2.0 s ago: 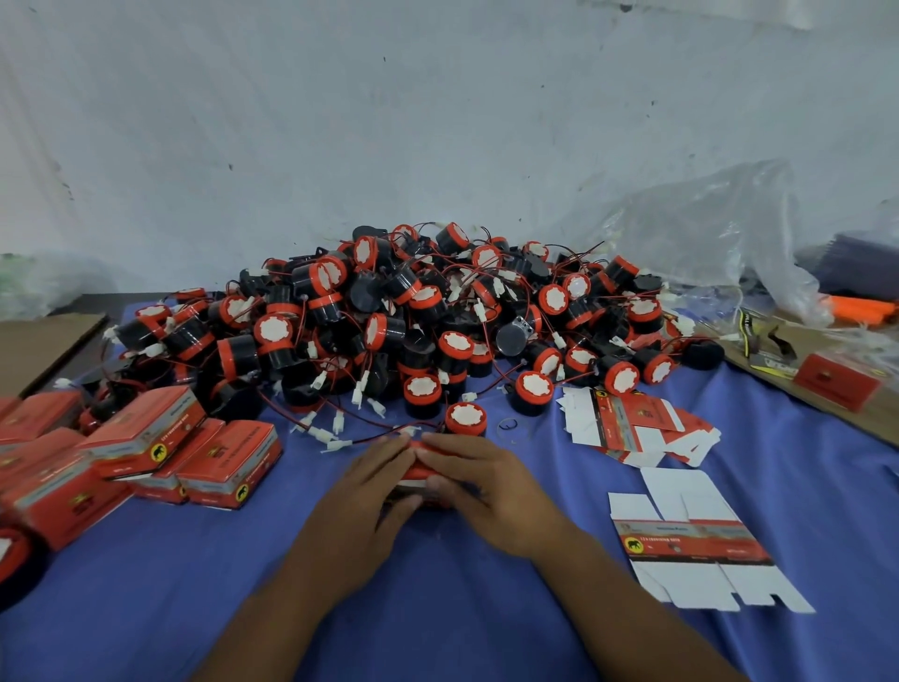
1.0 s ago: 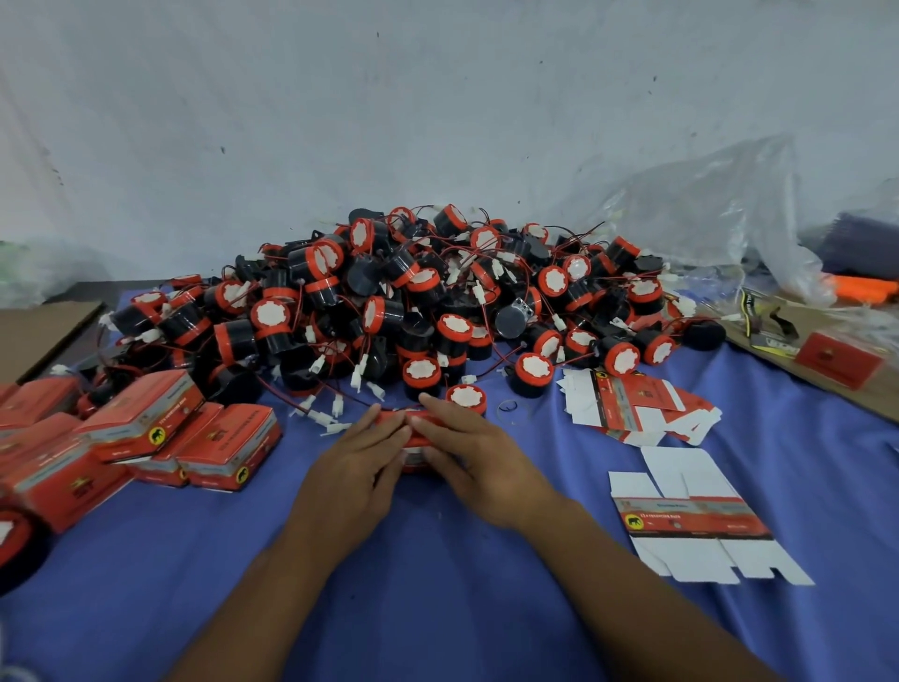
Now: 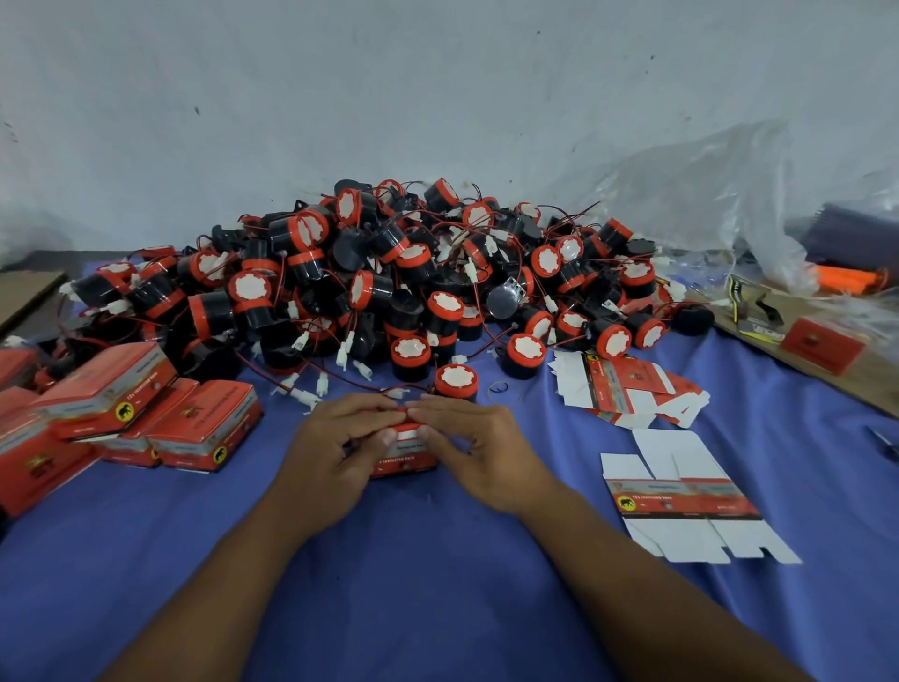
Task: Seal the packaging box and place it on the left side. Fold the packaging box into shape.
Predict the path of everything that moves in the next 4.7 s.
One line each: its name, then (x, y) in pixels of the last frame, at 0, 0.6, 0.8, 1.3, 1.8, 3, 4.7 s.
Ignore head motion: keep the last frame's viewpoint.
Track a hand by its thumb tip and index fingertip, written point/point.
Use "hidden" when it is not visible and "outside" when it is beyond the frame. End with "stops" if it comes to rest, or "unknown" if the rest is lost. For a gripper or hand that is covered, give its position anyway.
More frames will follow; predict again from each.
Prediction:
red packaging box: (402, 443) (392, 424) (406, 416) (404, 423) (408, 421) (410, 428) (4, 413)
red packaging box: (683, 499) (683, 499) (683, 499) (683, 499) (683, 499) (683, 499) (555, 410)
left hand: (387, 431)/(407, 410) (399, 440)/(381, 382) (429, 462)/(387, 379) (435, 465)/(394, 367) (432, 463)/(388, 386) (402, 442)/(394, 411) (373, 393)/(348, 337)
right hand: (425, 427)/(414, 403) (414, 428)/(406, 408) (411, 426)/(396, 397) (414, 401)/(403, 362) (420, 407)/(397, 377) (415, 434)/(403, 411) (566, 341)/(592, 310)

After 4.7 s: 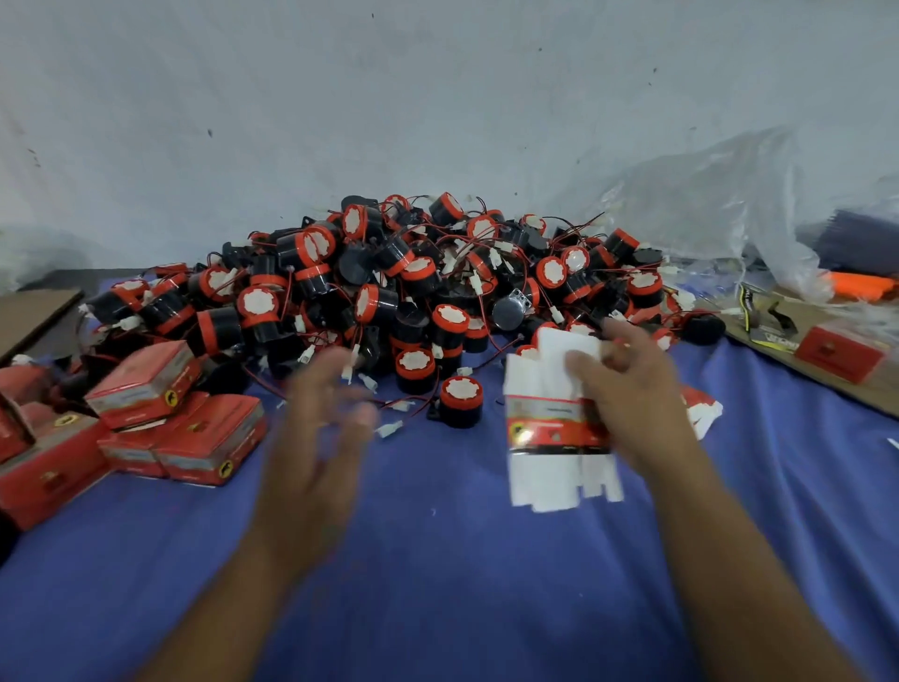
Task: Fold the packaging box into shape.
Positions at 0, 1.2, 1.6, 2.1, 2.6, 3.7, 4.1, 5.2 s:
red packaging box: (559, 422) (452, 477) (423, 461) (453, 454) (429, 446) (405, 418) (405, 426) (440, 436)
left hand: (374, 406)/(350, 350) (462, 483)/(445, 455) (403, 431)/(418, 408) (429, 478)/(439, 403) (400, 427)/(422, 410) (440, 458)/(375, 375) (439, 465)/(385, 378) (459, 478)/(419, 385)
right hand: (571, 351)/(597, 320) (454, 374)/(426, 411) (424, 444)/(416, 416) (446, 414)/(455, 424) (442, 413)/(431, 419) (422, 394)/(398, 387) (404, 430)/(396, 385) (428, 404)/(414, 394)

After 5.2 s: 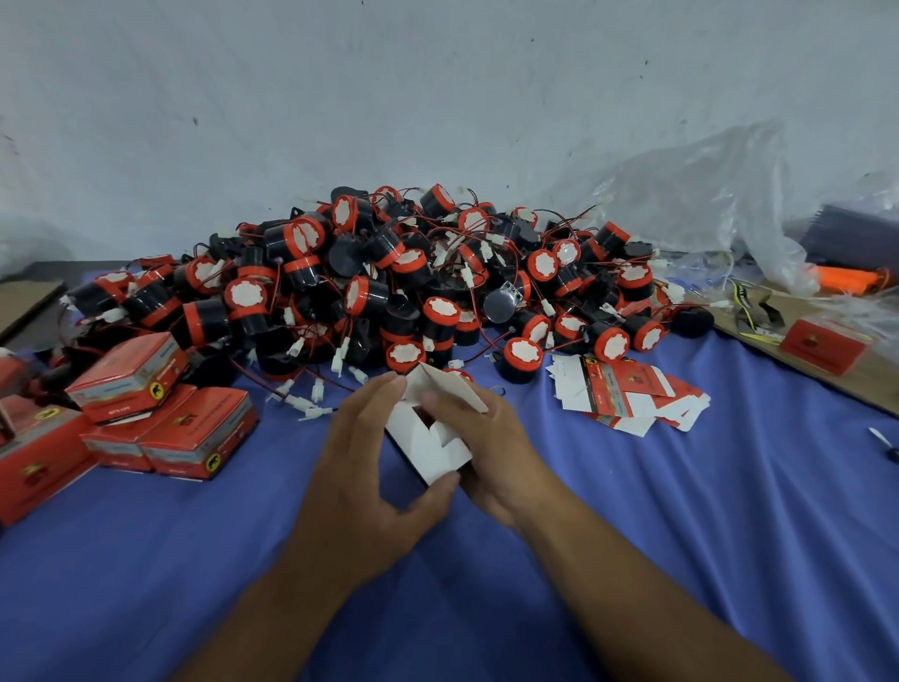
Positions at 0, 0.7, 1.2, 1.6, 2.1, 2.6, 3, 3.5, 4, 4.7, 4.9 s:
red packaging box: (428, 426) (424, 438) (418, 437) (424, 426) (407, 420) (406, 426) (410, 427) (410, 430) (412, 434) (411, 428) (413, 425)
left hand: (450, 469)/(409, 377) (422, 434)/(393, 419) (413, 422)/(389, 374) (431, 451)/(403, 372) (427, 451)/(376, 372) (426, 458)/(372, 383) (424, 456)/(370, 383) (427, 457)/(378, 381) stops
right hand: (418, 396)/(404, 386) (417, 418)/(411, 375) (410, 405)/(411, 367) (421, 389)/(391, 383) (432, 383)/(389, 373) (391, 428)/(392, 370) (394, 421)/(396, 367) (406, 413)/(397, 367) (413, 424)/(403, 363) (409, 421)/(409, 366) (412, 415)/(406, 360)

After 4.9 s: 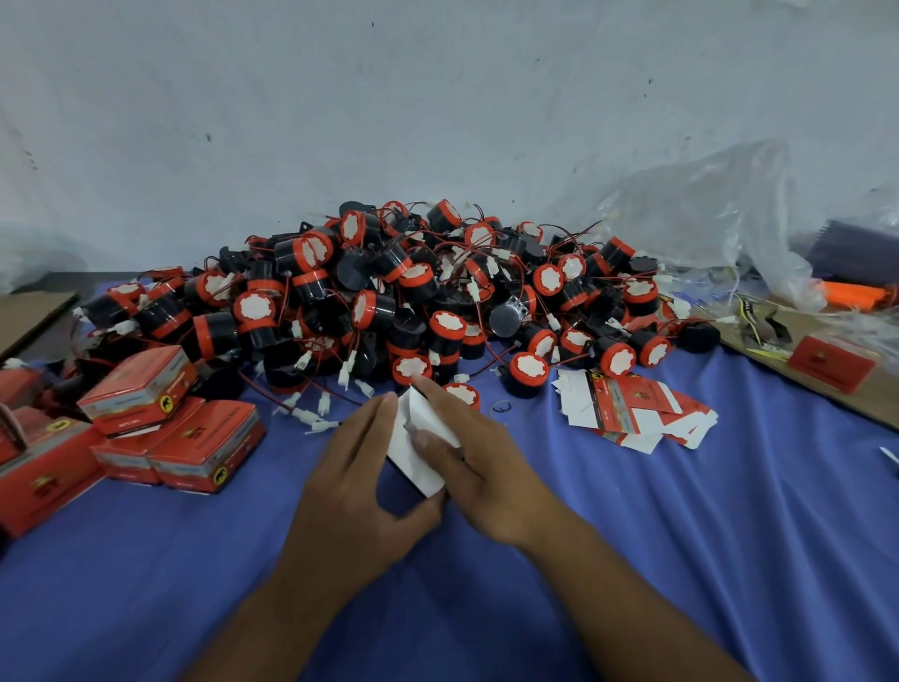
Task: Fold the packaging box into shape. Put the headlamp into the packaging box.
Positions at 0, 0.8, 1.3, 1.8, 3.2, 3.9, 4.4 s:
red packaging box: (420, 442) (420, 456) (422, 441) (421, 469) (411, 460) (417, 448) (406, 466)
red and black headlamp: (461, 397) (461, 397) (461, 397) (461, 397) (475, 360) (430, 433) (406, 449)
left hand: (435, 479)/(385, 402) (408, 483)/(398, 420) (419, 471)/(413, 432) (417, 479)/(383, 465) (408, 482)/(384, 413) (373, 456)/(395, 425) (393, 439)/(387, 447)
right hand: (419, 431)/(414, 376) (412, 483)/(407, 400) (440, 457)/(439, 421) (465, 401)/(464, 393) (478, 369)/(485, 348) (435, 445)/(432, 440) (417, 430)/(421, 433)

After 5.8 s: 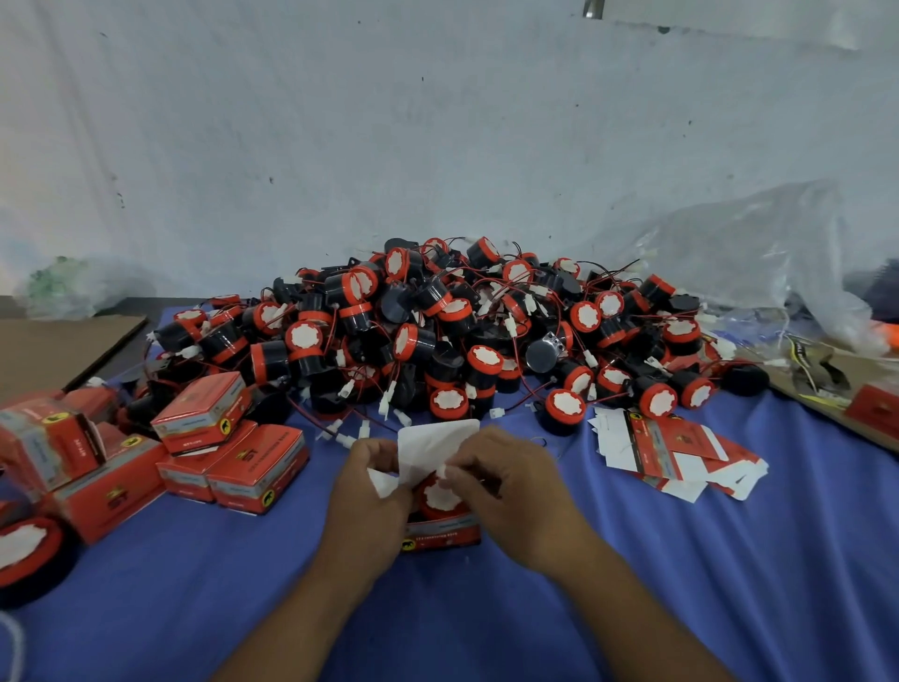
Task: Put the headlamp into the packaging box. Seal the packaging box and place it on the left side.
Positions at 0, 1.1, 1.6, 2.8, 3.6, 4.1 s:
red packaging box: (438, 515) (472, 491) (460, 507) (450, 500) (456, 474) (104, 407)
red and black headlamp: (442, 496) (471, 476) hidden hidden hidden hidden
left hand: (417, 476)/(407, 454) (442, 479)/(454, 470) (433, 487)/(452, 457) (424, 489)/(440, 454) (435, 503)/(431, 444) (183, 411)/(156, 419)
right hand: (449, 468)/(448, 477) (536, 438)/(527, 425) (475, 492)/(450, 468) (459, 488)/(441, 453) (474, 479)/(465, 442) (623, 460)/(642, 457)

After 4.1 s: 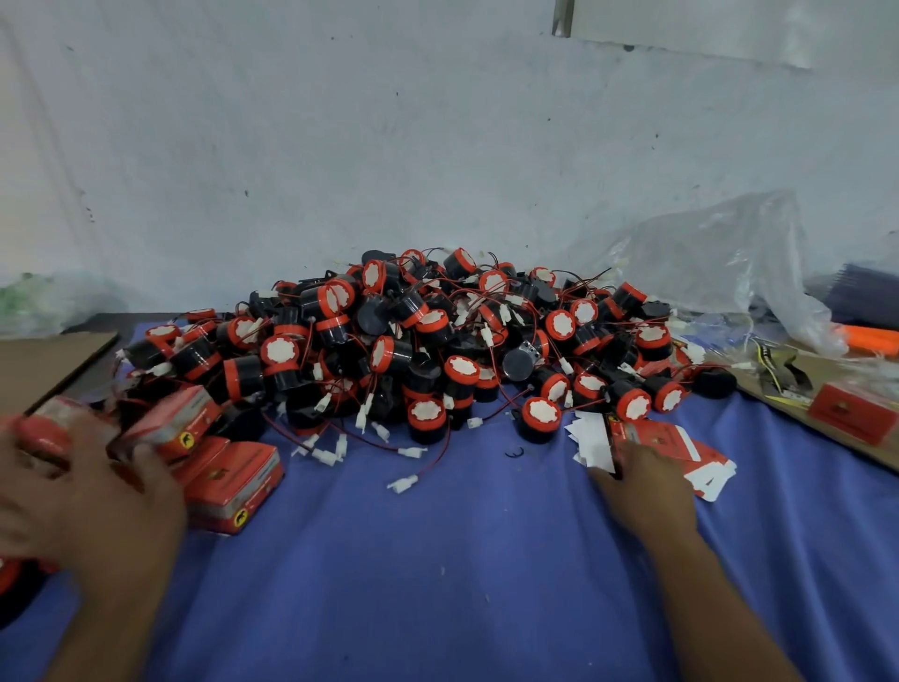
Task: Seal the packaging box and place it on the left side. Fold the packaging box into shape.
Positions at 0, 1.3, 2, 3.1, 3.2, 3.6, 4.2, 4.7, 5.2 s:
red packaging box: (646, 447) (444, 513) (417, 494) (421, 513) (431, 511) (452, 514) (459, 535) (470, 544) (430, 523)
left hand: (150, 432)/(123, 440) (461, 543)/(443, 439) (403, 486)/(367, 431) (403, 471)/(369, 419) (428, 487)/(407, 435) (469, 522)/(444, 478) (494, 546)/(446, 442) (499, 545)/(482, 471) (448, 501)/(442, 493)
right hand: (598, 466)/(616, 462) (449, 472)/(421, 444) (432, 469)/(428, 426) (428, 464)/(424, 430) (446, 453)/(425, 439) (480, 437)/(450, 451) (458, 446)/(432, 463) (495, 434)/(497, 469) (433, 457)/(405, 484)

